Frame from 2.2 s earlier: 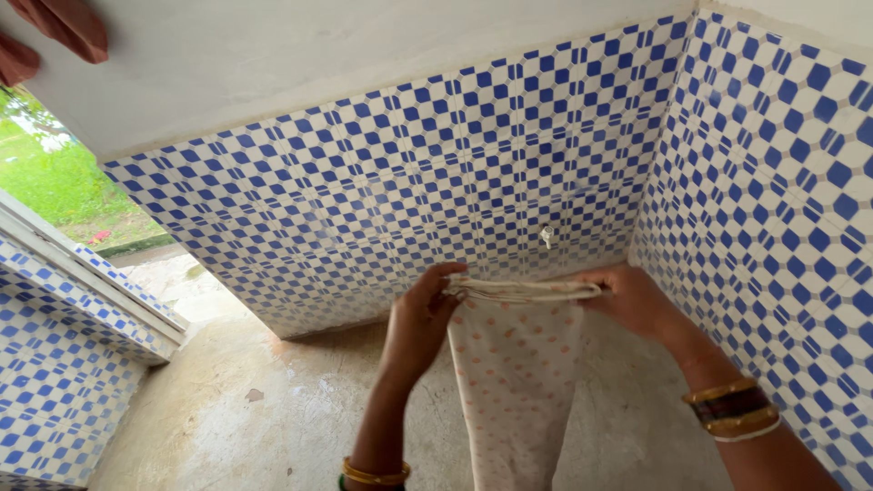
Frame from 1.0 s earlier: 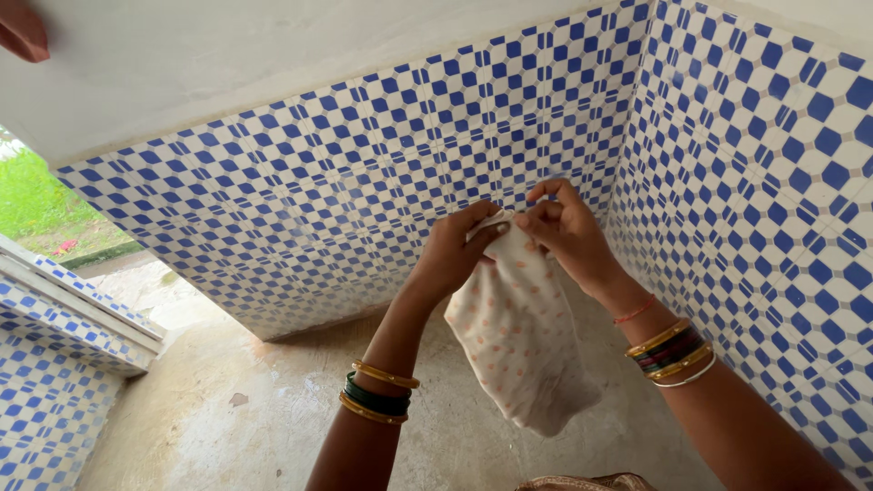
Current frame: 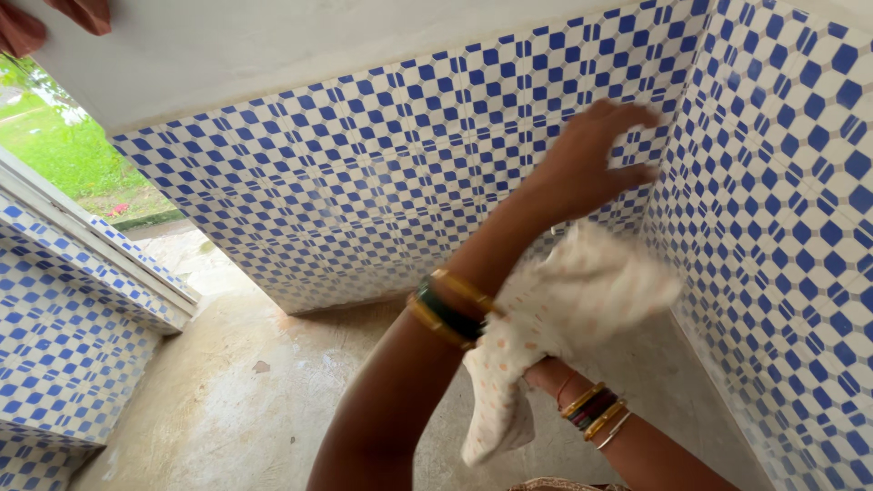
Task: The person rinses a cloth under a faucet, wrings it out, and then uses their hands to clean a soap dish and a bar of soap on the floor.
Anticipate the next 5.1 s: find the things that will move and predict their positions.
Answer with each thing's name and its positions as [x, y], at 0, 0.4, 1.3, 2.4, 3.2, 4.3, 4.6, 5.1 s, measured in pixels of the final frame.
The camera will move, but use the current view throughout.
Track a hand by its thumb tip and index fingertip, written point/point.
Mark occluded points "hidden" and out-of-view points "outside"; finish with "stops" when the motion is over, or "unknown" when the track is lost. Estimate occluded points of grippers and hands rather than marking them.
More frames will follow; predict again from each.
white cloth with orange dots: [546, 314] [534, 368] [512, 319] [522, 305] [504, 303] [547, 328] [554, 325] [540, 326]
left hand: [661, 174]/[664, 122] [470, 258]/[465, 245] [464, 246]/[467, 253] [474, 267]/[474, 239] [459, 233]/[466, 227] [489, 283]/[546, 253] [495, 286]/[542, 272] [491, 307]/[560, 265]
right hand: [504, 323]/[481, 330] [546, 315]/[526, 318] [584, 234]/[562, 245] [557, 261]/[551, 233] [548, 268]/[536, 257] [574, 247]/[578, 238] [586, 246]/[588, 235] [572, 235]/[574, 223]

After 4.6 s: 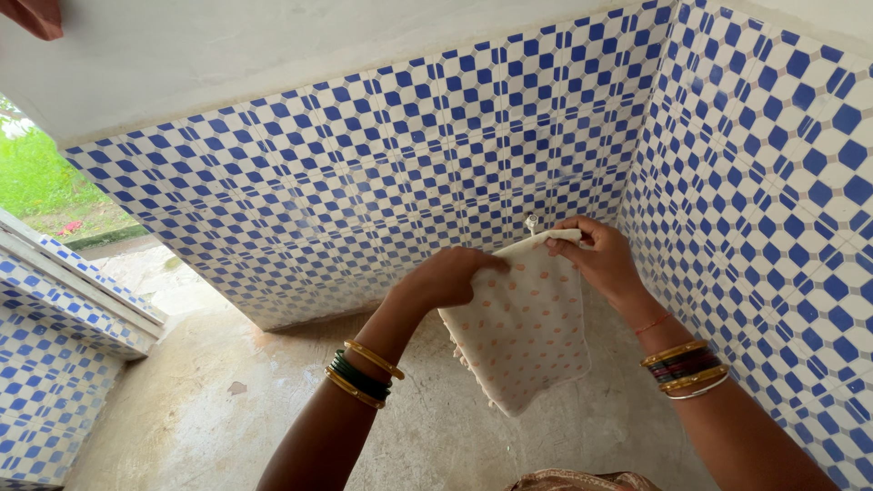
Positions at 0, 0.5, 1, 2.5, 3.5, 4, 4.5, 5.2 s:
white cloth with orange dots: [521, 325] [508, 327] [481, 313] outside outside outside hidden hidden
left hand: [462, 288]/[508, 272] [459, 310]/[525, 265] [461, 281]/[521, 215] outside outside [815, 129]/[790, 133] [284, 318]/[280, 311] outside
right hand: [549, 245]/[551, 234] [536, 235]/[537, 223] [493, 333]/[503, 311] unknown

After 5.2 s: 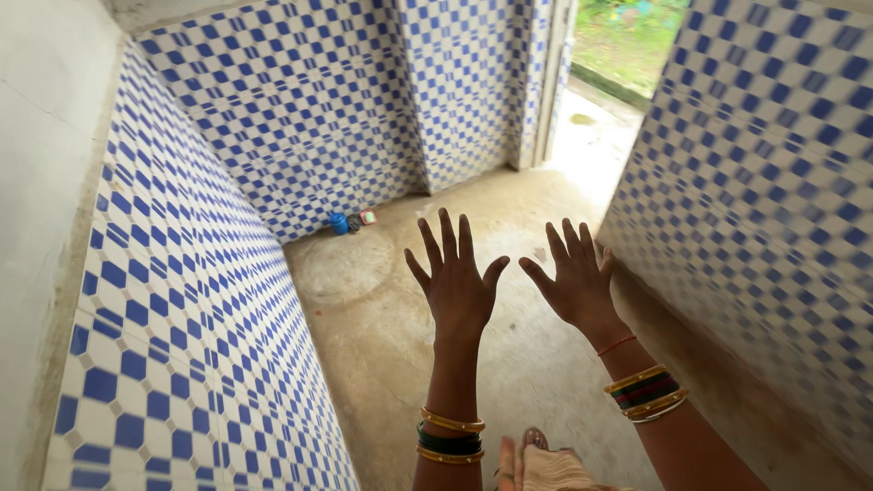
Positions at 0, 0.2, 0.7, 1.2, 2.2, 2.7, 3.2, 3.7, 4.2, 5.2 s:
left hand: [509, 259]/[460, 218] [493, 235]/[447, 202] [475, 170]/[436, 147] [455, 118]/[426, 97] [441, 85]/[412, 75] [435, 89]/[406, 80] [415, 97]/[386, 87] [397, 106]/[367, 97] [365, 124]/[333, 121] [363, 121]/[331, 116]
right hand: [523, 266]/[553, 225] [504, 239]/[527, 203] [486, 163]/[503, 139] [457, 113]/[472, 98] [449, 81]/[454, 69] [443, 85]/[446, 74] [423, 88]/[427, 77] [411, 93]/[415, 80] [395, 103]/[398, 88] [386, 106]/[392, 92]

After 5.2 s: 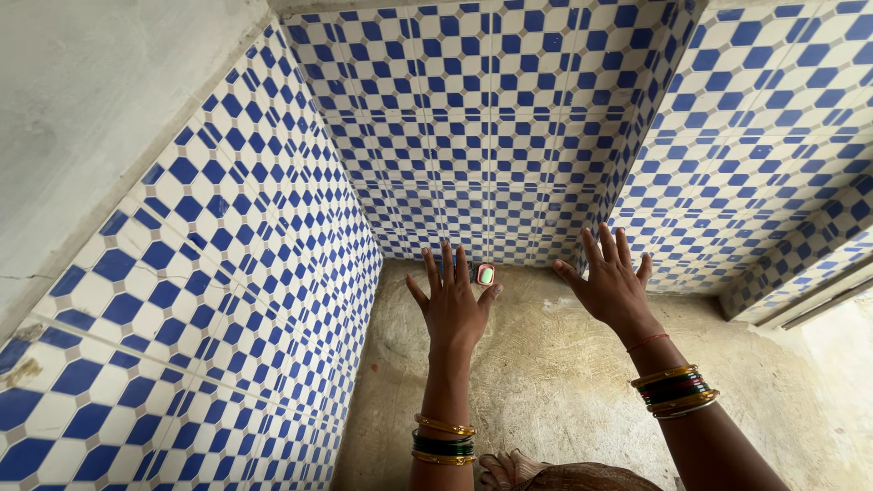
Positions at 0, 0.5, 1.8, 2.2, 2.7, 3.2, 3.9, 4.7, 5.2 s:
left hand: [500, 285]/[457, 248] [509, 281]/[466, 243] [516, 280]/[474, 240] [515, 279]/[474, 240] [517, 279]/[476, 239] [525, 273]/[486, 231] [543, 243]/[504, 205] [550, 206]/[519, 173] [511, 199]/[489, 174]
right hand: [557, 267]/[586, 232] [563, 264]/[590, 229] [565, 263]/[591, 229] [564, 264]/[591, 229] [560, 263]/[586, 231] [558, 260]/[586, 229] [566, 230]/[592, 200] [569, 188]/[593, 167] [554, 177]/[581, 159]

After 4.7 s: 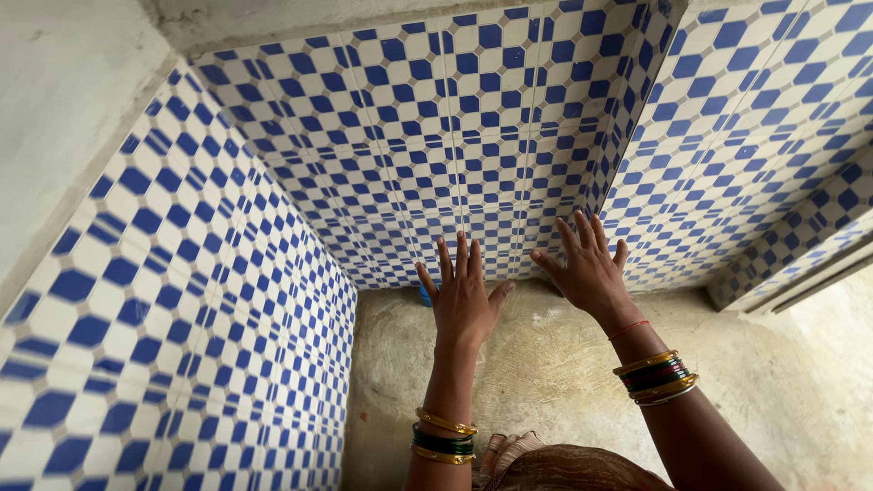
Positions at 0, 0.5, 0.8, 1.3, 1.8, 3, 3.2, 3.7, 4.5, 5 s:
pink soap dish: [471, 295] [471, 295] [471, 295] [471, 295] [478, 289] [488, 322] [491, 325] [488, 322] stops
green soap bar: [472, 297] [472, 297] [472, 297] [472, 297] [480, 293] [493, 332] [497, 338] [497, 338] [485, 317] [527, 319]
left hand: [514, 282]/[472, 240] [468, 262]/[440, 230] [456, 262]/[435, 232] [469, 287]/[453, 263] [481, 296]/[465, 277] [494, 334]/[476, 311] [496, 337]/[479, 315] [491, 344]/[482, 319] [473, 300]/[476, 297] [512, 315]/[509, 300]
right hand: [534, 255]/[559, 221] [515, 231]/[544, 204] [495, 243]/[523, 222] [496, 280]/[518, 264] [493, 293]/[512, 279] [496, 331]/[509, 318] [490, 336]/[502, 320] [484, 341]/[494, 317] [484, 313]/[481, 312] [524, 304]/[515, 308]

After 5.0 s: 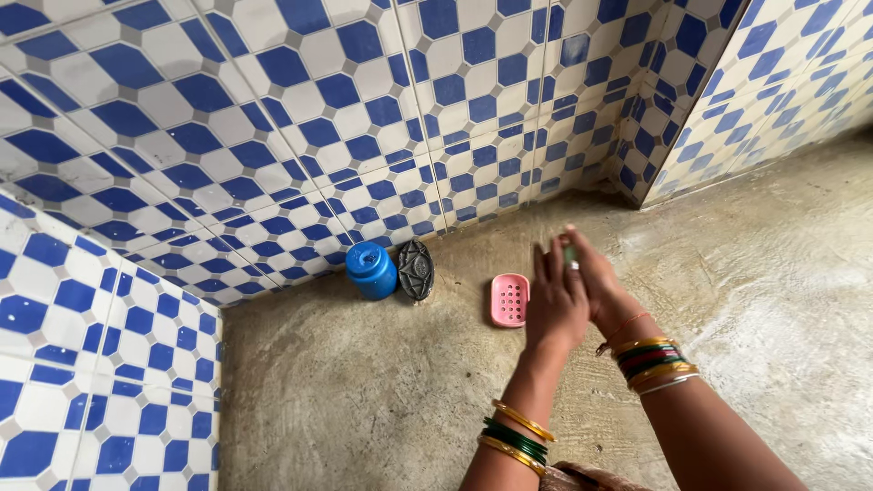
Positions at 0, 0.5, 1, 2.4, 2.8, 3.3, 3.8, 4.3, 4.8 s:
pink soap dish: [510, 300] [510, 300] [510, 300] [510, 287] [509, 278] [515, 278] [518, 267] [527, 263] [516, 257]
green soap bar: [569, 258] [569, 282] [499, 327] [499, 325] [505, 332] [511, 335] [514, 324] [520, 320] [504, 311]
left hand: [568, 257]/[544, 229] [580, 266]/[552, 249] [489, 300]/[490, 307] [538, 313]/[513, 264] [540, 303]/[510, 256] [544, 309]/[514, 257] [545, 291]/[516, 247] [556, 283]/[536, 255] [549, 292]/[517, 240]
right hand: [572, 228]/[555, 243] [611, 224]/[609, 255] [535, 258]/[535, 271] [524, 279]/[516, 278] [524, 269]/[527, 278] [530, 266]/[525, 270] [535, 262]/[534, 270] [544, 253]/[546, 267] [523, 258]/[514, 248]

